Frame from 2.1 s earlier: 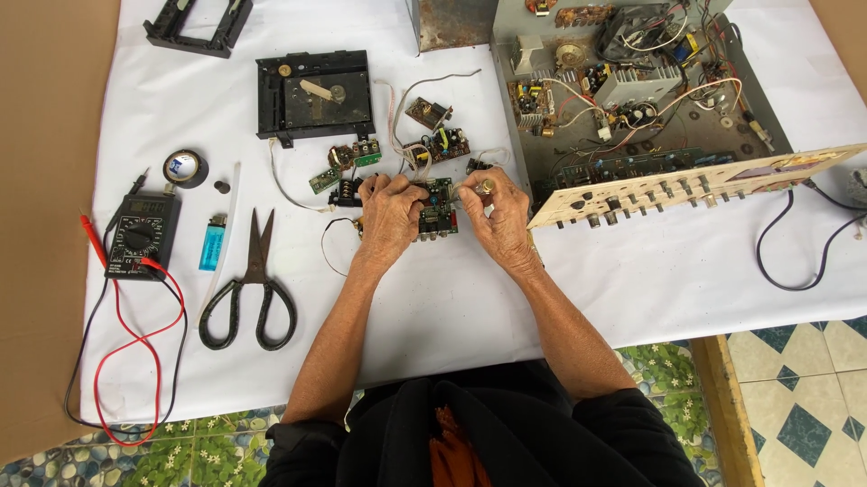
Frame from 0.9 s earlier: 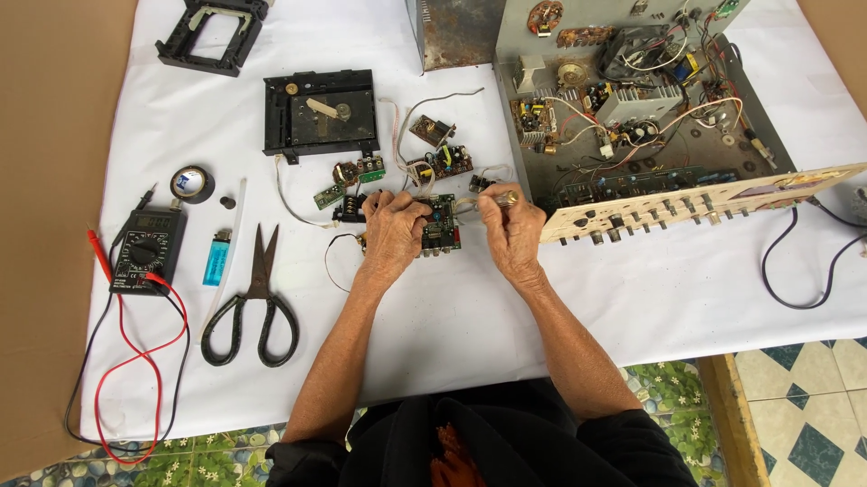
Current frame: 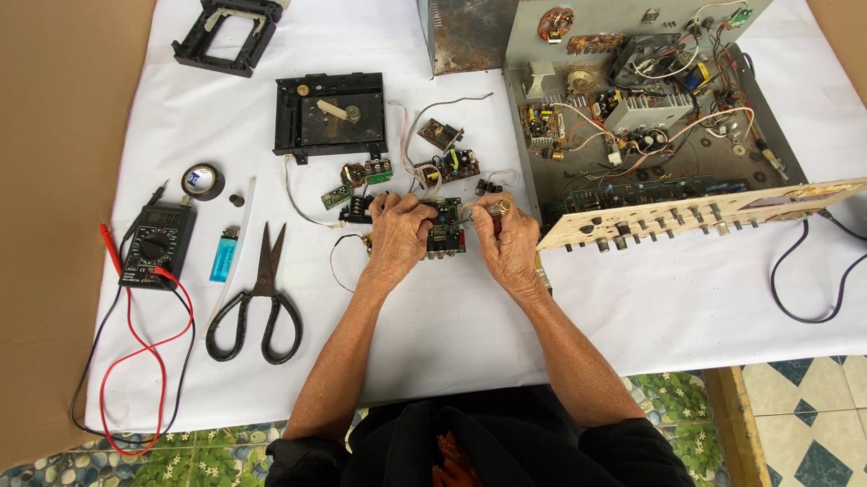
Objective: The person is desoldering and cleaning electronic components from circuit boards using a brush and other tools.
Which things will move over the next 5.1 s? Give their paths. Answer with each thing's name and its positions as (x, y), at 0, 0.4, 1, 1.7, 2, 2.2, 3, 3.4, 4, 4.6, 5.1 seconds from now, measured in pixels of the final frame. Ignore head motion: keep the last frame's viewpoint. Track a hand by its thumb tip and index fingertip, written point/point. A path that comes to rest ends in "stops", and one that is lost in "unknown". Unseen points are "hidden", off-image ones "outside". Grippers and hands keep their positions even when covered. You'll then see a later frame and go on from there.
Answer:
right hand: (477, 202)/(479, 205) (471, 208)/(475, 209) (474, 210)/(476, 210) (467, 208)/(466, 208) (471, 211)/(469, 209) (468, 211)/(467, 210) stops

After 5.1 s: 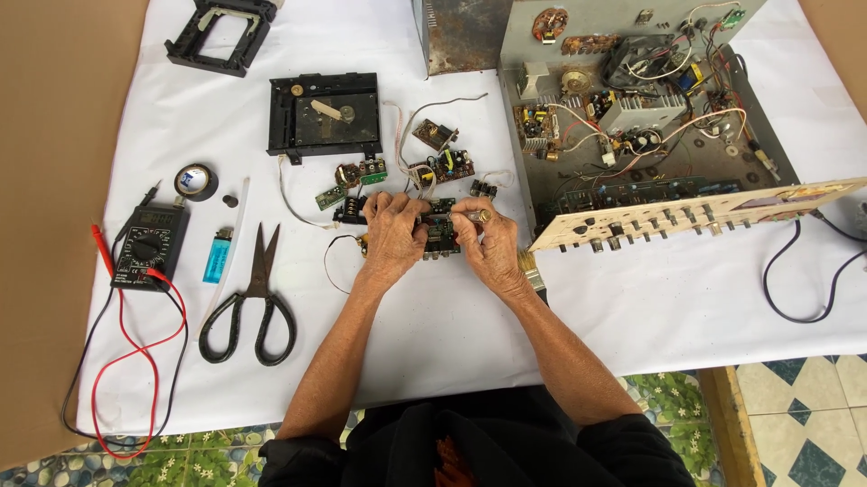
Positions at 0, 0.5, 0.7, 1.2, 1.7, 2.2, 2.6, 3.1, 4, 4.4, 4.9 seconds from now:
clear-handled tester screwdriver: (471, 216) (478, 212) (481, 213) (483, 213) (482, 213) (485, 214) (483, 214) (482, 215) (480, 215) (487, 210) (487, 209)
right hand: (457, 213)/(455, 212) (464, 210)/(463, 210) (465, 209)/(464, 209) (469, 206)/(468, 209) (470, 209)/(469, 212) (473, 207)/(472, 212) (470, 209)/(469, 213) (469, 209)/(469, 213) (469, 208)/(469, 211) (481, 203)/(478, 208) (480, 201)/(479, 207)

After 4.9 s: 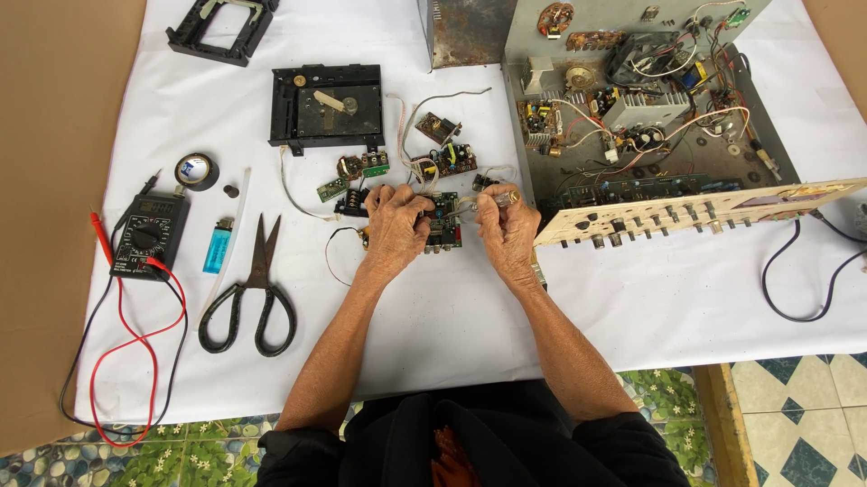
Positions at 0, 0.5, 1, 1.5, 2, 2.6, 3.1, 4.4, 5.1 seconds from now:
clear-handled tester screwdriver: (492, 202) (494, 199) (492, 202) (487, 204) (481, 212) (480, 213) (483, 211) (476, 217) (489, 208)
left hand: (424, 219)/(427, 212) (424, 219)/(427, 212) (424, 220)/(427, 211) (425, 221)/(427, 212) (424, 222)/(427, 212) (404, 206)/(416, 199) (390, 232)/(401, 226) (412, 228)/(417, 225) (409, 233)/(416, 220)
right hand: (484, 193)/(484, 199) (494, 189)/(487, 198) (487, 193)/(484, 199) (478, 198)/(476, 203) (466, 205)/(465, 206) (466, 206)/(464, 209) (470, 203)/(467, 206) (458, 212)/(456, 212) (479, 200)/(480, 205)

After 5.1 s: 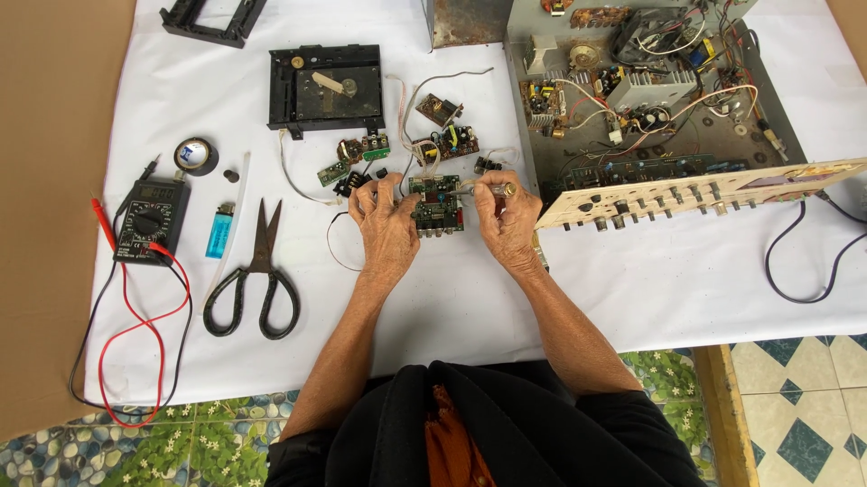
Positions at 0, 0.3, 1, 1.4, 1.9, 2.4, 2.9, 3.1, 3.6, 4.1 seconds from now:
left hand: (409, 216)/(417, 203) (409, 214)/(418, 202) (413, 211)/(429, 205) (415, 211)/(432, 207) (415, 212)/(433, 205) (434, 203)/(436, 198) (428, 205)/(428, 191) (429, 205)/(430, 195) (426, 201)/(430, 195) (430, 197)/(433, 195)
right hand: (480, 181)/(481, 187) (478, 183)/(478, 190) (465, 190)/(464, 193) (469, 186)/(468, 189) (467, 181)/(469, 181) (468, 183)/(479, 194) stops

